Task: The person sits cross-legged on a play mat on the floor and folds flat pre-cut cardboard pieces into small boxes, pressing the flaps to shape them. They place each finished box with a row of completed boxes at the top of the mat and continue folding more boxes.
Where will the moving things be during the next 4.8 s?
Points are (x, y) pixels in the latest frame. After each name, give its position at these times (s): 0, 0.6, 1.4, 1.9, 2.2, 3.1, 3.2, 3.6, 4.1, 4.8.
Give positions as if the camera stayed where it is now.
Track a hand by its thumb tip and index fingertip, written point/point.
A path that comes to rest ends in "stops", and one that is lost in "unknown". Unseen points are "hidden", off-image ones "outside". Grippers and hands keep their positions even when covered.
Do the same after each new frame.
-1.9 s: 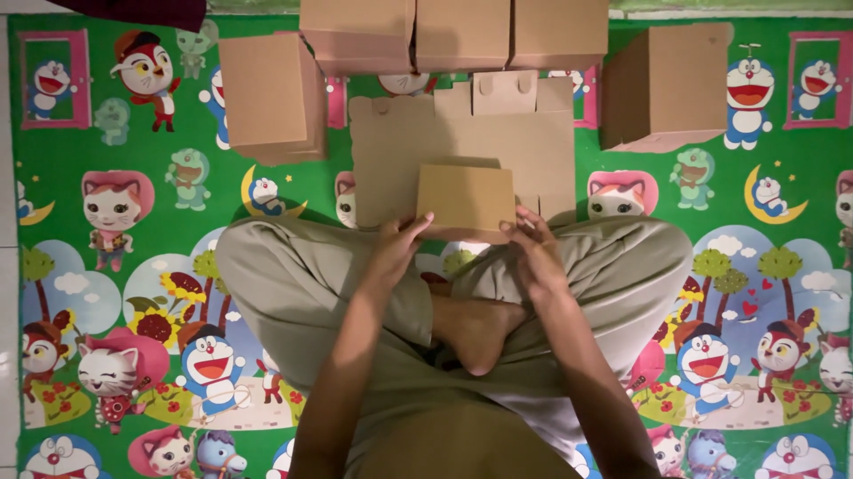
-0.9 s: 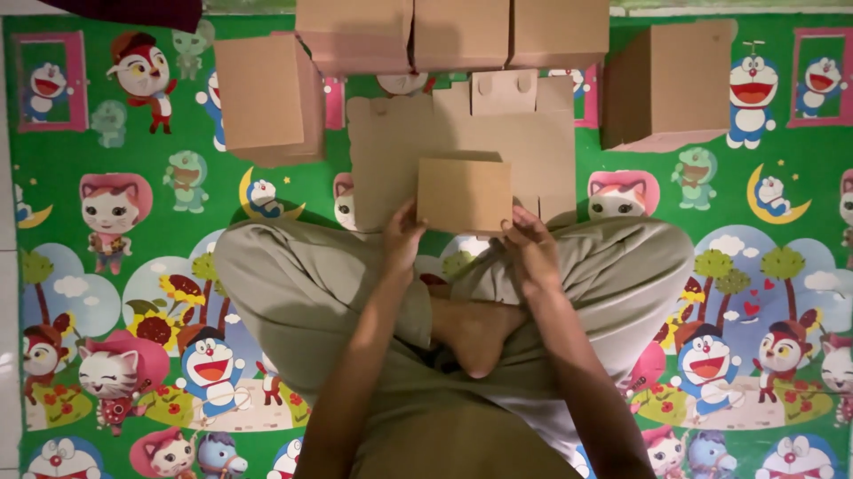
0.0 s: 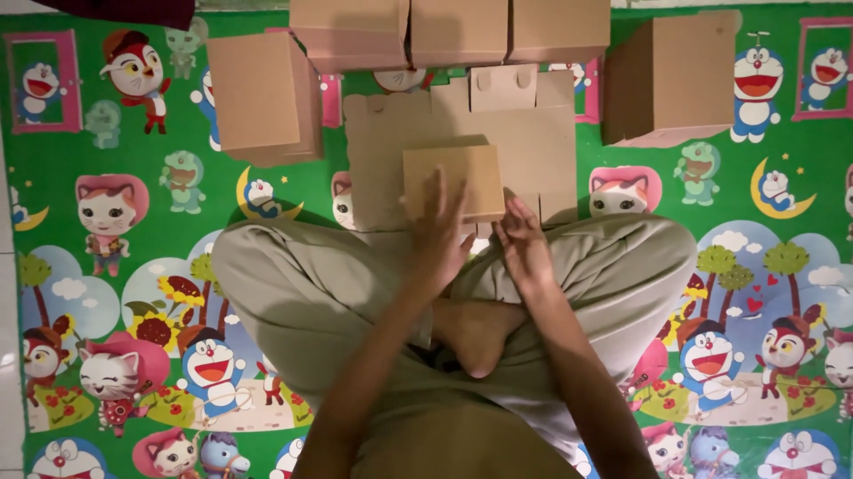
left hand: (473, 235)/(465, 179) (481, 216)/(503, 193) (474, 221)/(493, 203) (476, 225)/(496, 209) (477, 224)/(501, 204) (473, 230)/(489, 187) (474, 229)/(490, 185) (478, 232)/(488, 187) (474, 231)/(484, 188) (485, 232)/(493, 197)
right hand: (509, 233)/(515, 199) (495, 225)/(493, 210) (495, 214)/(495, 204) (500, 211)/(497, 209) (499, 210)/(492, 212) (502, 211)/(503, 209) (502, 210)/(505, 207) (496, 212)/(501, 204) (497, 208)/(497, 200) (497, 210)/(499, 209)

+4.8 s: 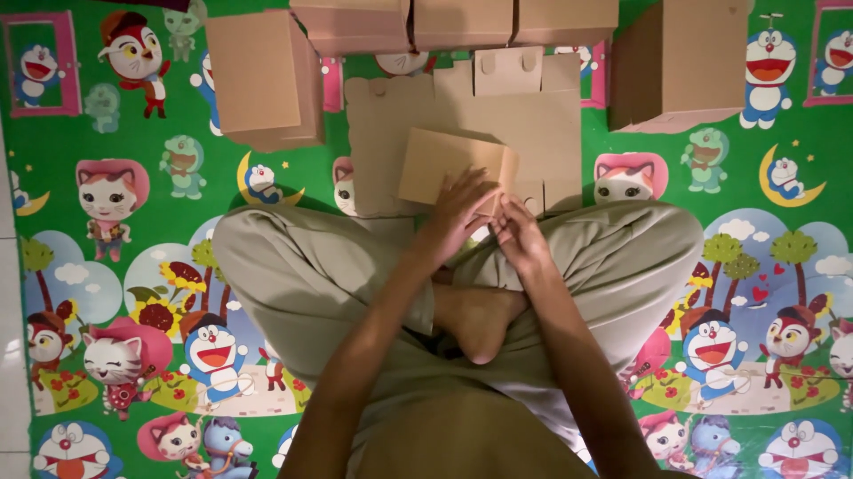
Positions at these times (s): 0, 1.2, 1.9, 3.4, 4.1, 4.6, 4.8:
small folded cardboard box: (456, 170) (454, 172) (491, 95) outside stops
left hand: (492, 222)/(500, 186) (429, 182)/(407, 148) (448, 109)/(427, 76) outside (468, 198)/(434, 150) stops
right hand: (505, 200)/(506, 198) (473, 205)/(491, 184) (478, 170)/(499, 116) (560, 17)/outside (528, 139)/(584, 105) (505, 156)/(529, 124) (506, 146)/(515, 115)

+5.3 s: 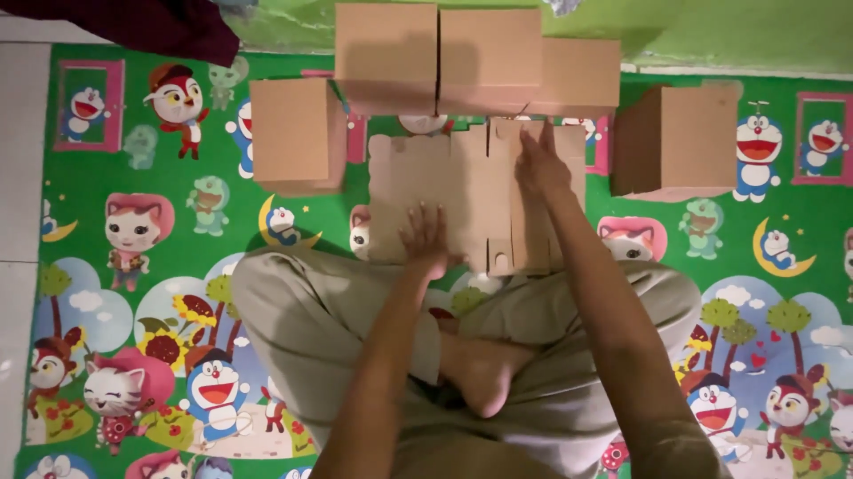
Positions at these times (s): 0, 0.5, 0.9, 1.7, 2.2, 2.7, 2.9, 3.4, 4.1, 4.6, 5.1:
left hand: (465, 255)/(439, 207) (464, 255)/(438, 207) (464, 256)/(436, 206) (465, 256)/(436, 202) (467, 254)/(435, 201) (466, 253)/(435, 201) (465, 254)/(435, 201) (466, 253)/(434, 203) (468, 255)/(436, 203) (460, 246)/(433, 202) (429, 241)/(435, 210)
right hand: (522, 159)/(523, 129) (531, 234)/(533, 240) (518, 190)/(554, 178) (538, 139)/(542, 138) (533, 131)/(543, 130) (533, 130)/(546, 124) (529, 150)/(541, 153) (536, 198)/(563, 164) (532, 226)/(533, 221) (520, 223)/(526, 205) (447, 211)/(464, 194)

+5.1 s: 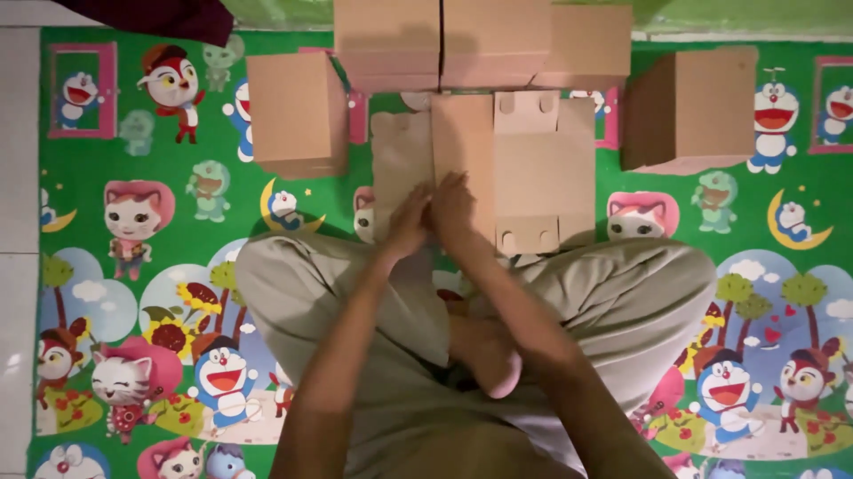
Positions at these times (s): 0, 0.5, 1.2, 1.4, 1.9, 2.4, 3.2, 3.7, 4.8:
left hand: (426, 223)/(430, 191) (438, 159)/(433, 168) (436, 194)/(431, 168) (440, 184)/(431, 165) (441, 235)/(441, 166) (428, 207)/(431, 167) (409, 211)/(365, 189) (424, 229)/(388, 192) (406, 233)/(412, 204)
right hand: (443, 191)/(459, 174) (447, 181)/(439, 170) (437, 164)/(435, 133) (440, 154)/(431, 115) (469, 194)/(457, 169) (480, 275)/(455, 239) (440, 217)/(479, 170) (519, 214)/(511, 170) (529, 215)/(518, 149)

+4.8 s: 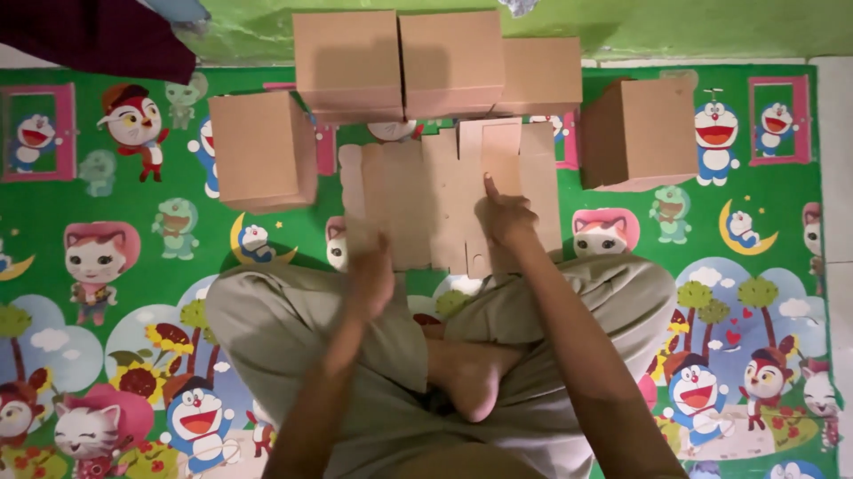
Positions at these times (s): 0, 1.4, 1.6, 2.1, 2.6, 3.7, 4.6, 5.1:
flat pre-cut cardboard sheet: (450, 204) (457, 207) (464, 206) (468, 207) (468, 205) (449, 205) (457, 201) (451, 195)
left hand: (377, 264)/(383, 234) (401, 204)/(397, 198) (447, 200)/(445, 185) (475, 195)/(464, 169) (463, 200)/(471, 169) (482, 312)/(492, 293) (489, 224)/(488, 218) (486, 226)/(488, 217)
right hand: (500, 240)/(487, 176) (488, 249)/(492, 178) (491, 247)/(495, 178) (491, 242)/(484, 192) (493, 243)/(488, 191) (480, 246)/(499, 193) (575, 230)/(573, 223) (549, 236)/(548, 206)

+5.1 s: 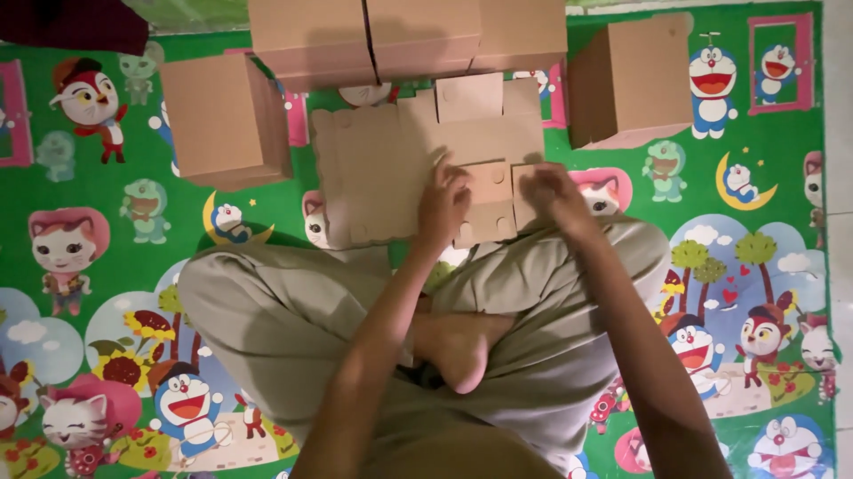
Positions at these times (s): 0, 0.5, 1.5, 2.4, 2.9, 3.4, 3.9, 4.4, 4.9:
left hand: (469, 193)/(471, 183) (473, 239)/(475, 191) (447, 231)/(462, 206) (427, 210)/(430, 196) (432, 212)/(428, 162) (380, 233)/(395, 182) (377, 204)/(386, 169) (348, 219)/(376, 182) (344, 231)/(367, 197)
right hand: (535, 200)/(534, 169) (498, 203)/(483, 177) (499, 223)/(514, 192) (477, 235)/(462, 198) (439, 224)/(447, 201) (423, 227)/(412, 198) (419, 230)/(418, 201) (367, 231)/(357, 206) (375, 250)/(362, 213)

